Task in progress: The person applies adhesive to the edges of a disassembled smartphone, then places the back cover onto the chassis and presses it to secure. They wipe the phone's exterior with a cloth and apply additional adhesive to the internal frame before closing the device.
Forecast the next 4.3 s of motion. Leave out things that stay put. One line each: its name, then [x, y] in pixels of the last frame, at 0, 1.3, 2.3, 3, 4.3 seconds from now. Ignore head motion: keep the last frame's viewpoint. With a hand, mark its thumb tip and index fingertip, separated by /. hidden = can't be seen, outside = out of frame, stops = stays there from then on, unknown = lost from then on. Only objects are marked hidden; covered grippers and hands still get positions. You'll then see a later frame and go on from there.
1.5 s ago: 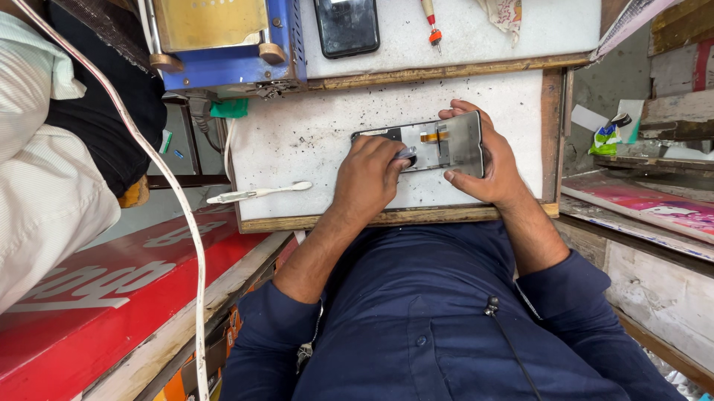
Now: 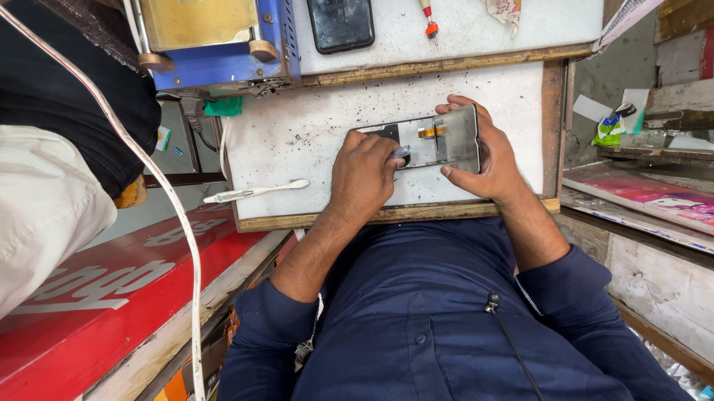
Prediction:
small black adhesive tube: [399, 155] [353, 163] [294, 156] [285, 118] [285, 118]
grey phone cover panel: [462, 139] [463, 138] [462, 140] [442, 128] [449, 123]
left hand: [400, 160]/[395, 148] [355, 167]/[350, 158] [299, 162]/[292, 151] [366, 146]/[346, 99] [432, 115]/[435, 109]
right hand: [445, 170]/[448, 109] [445, 169]/[449, 108] [445, 170]/[448, 109] [437, 173]/[438, 107] [460, 148]/[464, 141]

